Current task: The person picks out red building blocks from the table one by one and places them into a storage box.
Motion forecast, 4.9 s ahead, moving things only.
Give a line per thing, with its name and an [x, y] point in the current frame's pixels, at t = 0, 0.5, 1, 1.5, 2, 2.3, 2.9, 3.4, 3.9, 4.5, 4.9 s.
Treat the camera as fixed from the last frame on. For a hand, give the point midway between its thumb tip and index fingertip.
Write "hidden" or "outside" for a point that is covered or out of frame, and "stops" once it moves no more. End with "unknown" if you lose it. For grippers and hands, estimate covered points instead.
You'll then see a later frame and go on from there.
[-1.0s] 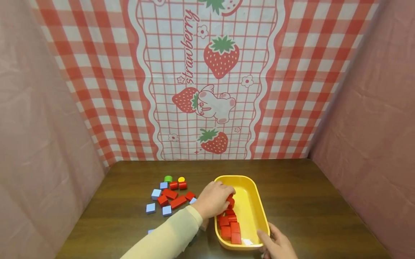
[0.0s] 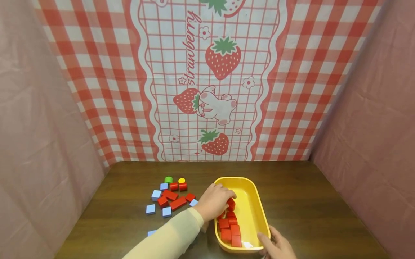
long red rectangular block: [178, 204] [178, 204] [178, 204] [182, 204] [214, 195] [236, 212] [237, 208] stops
flat red square block: [190, 197] [190, 197] [190, 197] [190, 197] [190, 197] [190, 197] [190, 197] [190, 197] [191, 195] [238, 213] [242, 217]
left hand: [235, 200] [231, 197] [194, 192] [186, 206] [219, 196] [238, 212] [233, 199] [197, 193] [196, 194] [243, 211] [244, 216]

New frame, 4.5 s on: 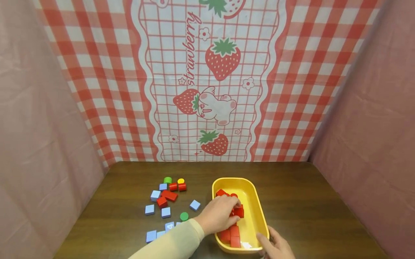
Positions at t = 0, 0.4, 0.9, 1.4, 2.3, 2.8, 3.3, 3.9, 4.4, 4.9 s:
flat red square block: [237, 213] [241, 217] [240, 219] [248, 228] stops
red cube block: [162, 202] [162, 202] [162, 202] [162, 202] [162, 199] [197, 191] [240, 216] stops
left hand: [243, 212] [243, 217] [246, 219] [241, 220] [171, 200] [205, 193] [247, 216] [246, 220] [239, 207] [178, 198]

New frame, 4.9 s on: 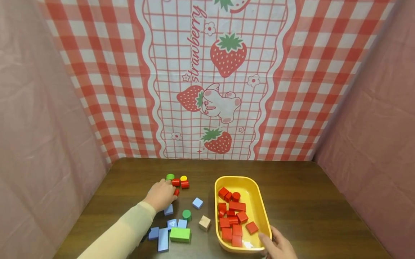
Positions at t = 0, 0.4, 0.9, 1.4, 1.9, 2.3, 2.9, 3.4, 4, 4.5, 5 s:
long red rectangular block: [175, 193] [179, 201] [201, 185] [245, 211] [245, 204] stops
red cylinder block: [185, 185] [185, 185] [185, 185] [185, 185] [185, 185] [185, 185] [185, 185] [185, 185] [188, 186] [198, 183] [227, 199]
left hand: [180, 196] [184, 199] [208, 186] [246, 209] [246, 210] [248, 213] [250, 215] [225, 188] [191, 187] [206, 182] [231, 200]

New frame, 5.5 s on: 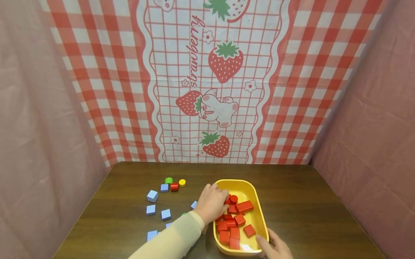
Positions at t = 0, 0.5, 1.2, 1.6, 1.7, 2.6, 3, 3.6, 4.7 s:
red cylinder block: [174, 187] [174, 187] [174, 187] [174, 187] hidden hidden hidden [185, 193] [219, 200]
left hand: [230, 204] [231, 202] [230, 199] [205, 183] [194, 182] [182, 184] [184, 186] [190, 190] [226, 202]

